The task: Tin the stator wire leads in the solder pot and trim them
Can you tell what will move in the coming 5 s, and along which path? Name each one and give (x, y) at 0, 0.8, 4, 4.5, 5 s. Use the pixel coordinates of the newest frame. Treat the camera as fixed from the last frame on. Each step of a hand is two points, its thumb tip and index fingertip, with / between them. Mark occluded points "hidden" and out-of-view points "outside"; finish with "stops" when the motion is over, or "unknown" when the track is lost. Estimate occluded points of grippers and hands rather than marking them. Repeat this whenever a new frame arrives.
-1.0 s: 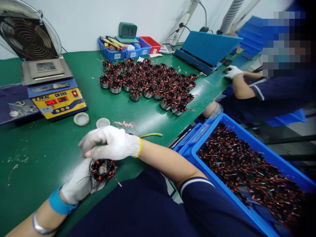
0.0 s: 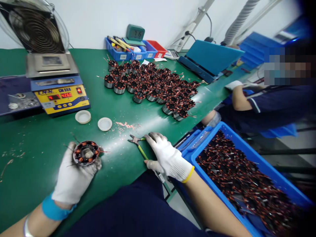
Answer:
copper-wound stator: (86, 154) (74, 161) hidden hidden (96, 165)
green-handled wire cutters: (142, 145) (130, 155) (140, 148) (141, 149) (143, 146)
left hand: (73, 146)/(82, 142) (58, 151)/(69, 145) unknown
right hand: (147, 160)/(146, 136) (130, 181)/(114, 153) (137, 162)/(128, 145) (137, 161)/(128, 146) (137, 155)/(129, 140)

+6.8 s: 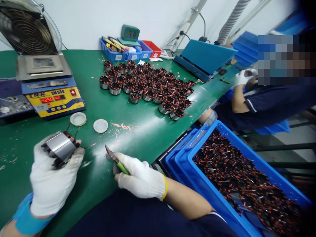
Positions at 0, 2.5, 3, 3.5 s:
copper-wound stator: hidden (88, 165) (109, 173) (115, 174)
green-handled wire cutters: (119, 165) (143, 144) stops
right hand: (118, 181)/(107, 166) (75, 190)/(85, 149) (109, 194)/(106, 158) (120, 197)/(111, 161)

